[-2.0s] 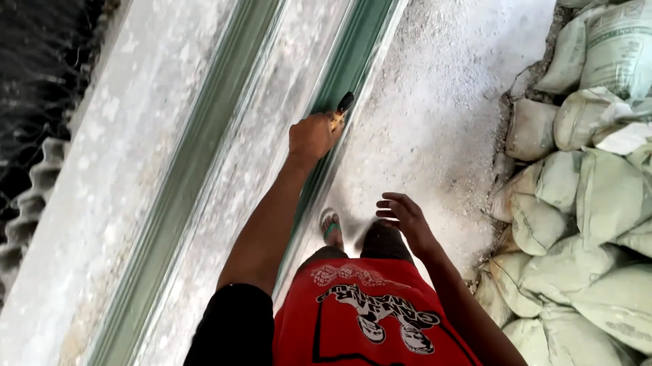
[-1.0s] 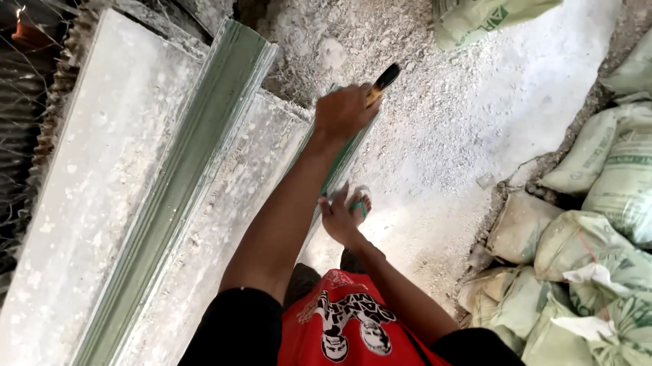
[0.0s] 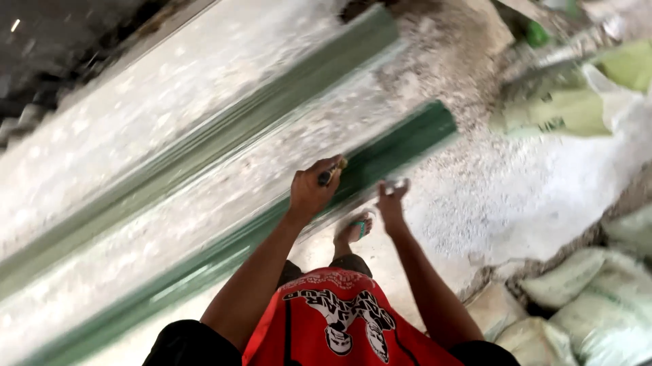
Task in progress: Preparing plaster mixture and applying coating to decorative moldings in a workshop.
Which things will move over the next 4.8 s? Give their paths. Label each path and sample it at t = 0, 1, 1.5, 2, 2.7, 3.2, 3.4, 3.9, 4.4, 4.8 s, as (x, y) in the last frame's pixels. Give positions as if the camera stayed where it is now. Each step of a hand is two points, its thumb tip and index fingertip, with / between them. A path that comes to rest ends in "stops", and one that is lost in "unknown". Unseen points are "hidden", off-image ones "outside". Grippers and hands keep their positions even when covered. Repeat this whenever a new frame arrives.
wooden paintbrush with black-tipped handle: (331, 171) (60, 341) outside outside outside outside outside (47, 352) (225, 244) (324, 180)
left hand: (340, 173)/(341, 163) (49, 347)/(55, 329) outside outside outside outside outside (60, 351)/(69, 346) (236, 241)/(227, 226) (332, 180)/(325, 166)
right hand: (383, 181)/(410, 180) (88, 328)/(84, 319) outside outside outside outside outside outside (262, 308)/(264, 293) (332, 255)/(332, 243)

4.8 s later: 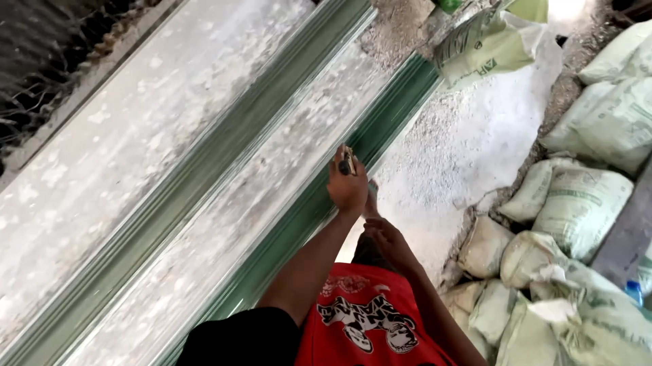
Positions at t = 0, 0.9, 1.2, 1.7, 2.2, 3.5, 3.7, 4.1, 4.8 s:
wooden paintbrush with black-tipped handle: (347, 162) (409, 131) (330, 310) outside outside outside outside outside outside
left hand: (354, 160)/(345, 147) (414, 129)/(411, 114) (340, 287)/(326, 284) outside outside outside outside outside outside
right hand: (372, 231)/(365, 221) (425, 160)/(417, 160) (386, 199)/(378, 198) (306, 306)/(298, 302) (257, 237)/(260, 226) outside outside outside outside

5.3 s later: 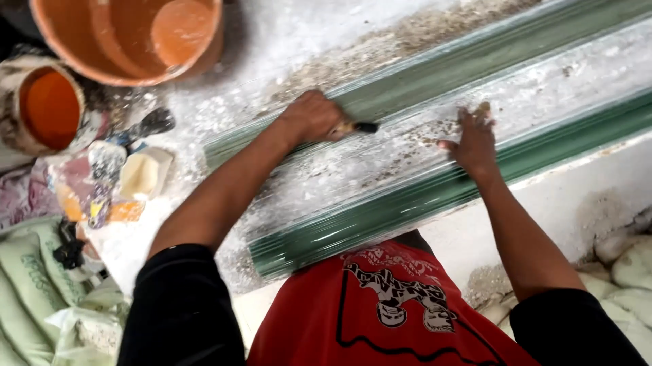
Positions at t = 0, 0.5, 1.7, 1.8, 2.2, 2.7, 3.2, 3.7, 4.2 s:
wooden paintbrush with black-tipped handle: (348, 127) (514, 45) outside outside outside outside outside outside outside
left hand: (343, 133)/(333, 129) (497, 62)/(486, 49) outside outside outside outside outside outside outside
right hand: (438, 144)/(465, 110) (433, 141)/(457, 111) outside outside outside outside outside outside outside

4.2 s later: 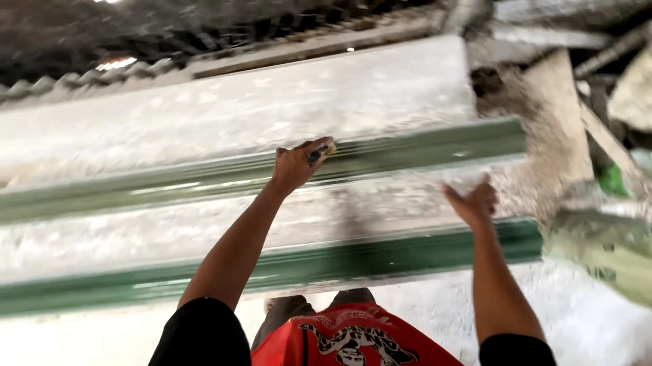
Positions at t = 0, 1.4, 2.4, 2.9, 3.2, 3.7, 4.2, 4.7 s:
wooden paintbrush with black-tipped handle: (322, 151) outside outside outside outside outside (78, 171) (241, 151)
left hand: (324, 158)/(330, 139) outside outside outside outside outside (80, 184)/(82, 180) (242, 162)/(236, 160)
right hand: (443, 186)/(490, 180) (34, 249)/(33, 238) outside/(32, 238) outside/(34, 237) outside/(26, 238) outside/(11, 257) (126, 266)/(135, 250) (271, 241)/(277, 229)

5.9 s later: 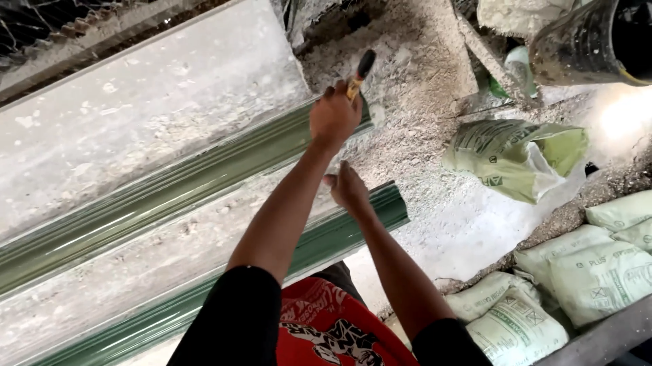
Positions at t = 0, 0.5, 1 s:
wooden paintbrush with black-tipped handle: (354, 87) (347, 107) (103, 219)
left hand: (355, 95)/(345, 88) (359, 112)/(347, 108) (118, 222)/(121, 226)
right hand: (327, 178)/(341, 169) (337, 177)/(341, 168) (268, 198)/(272, 176)

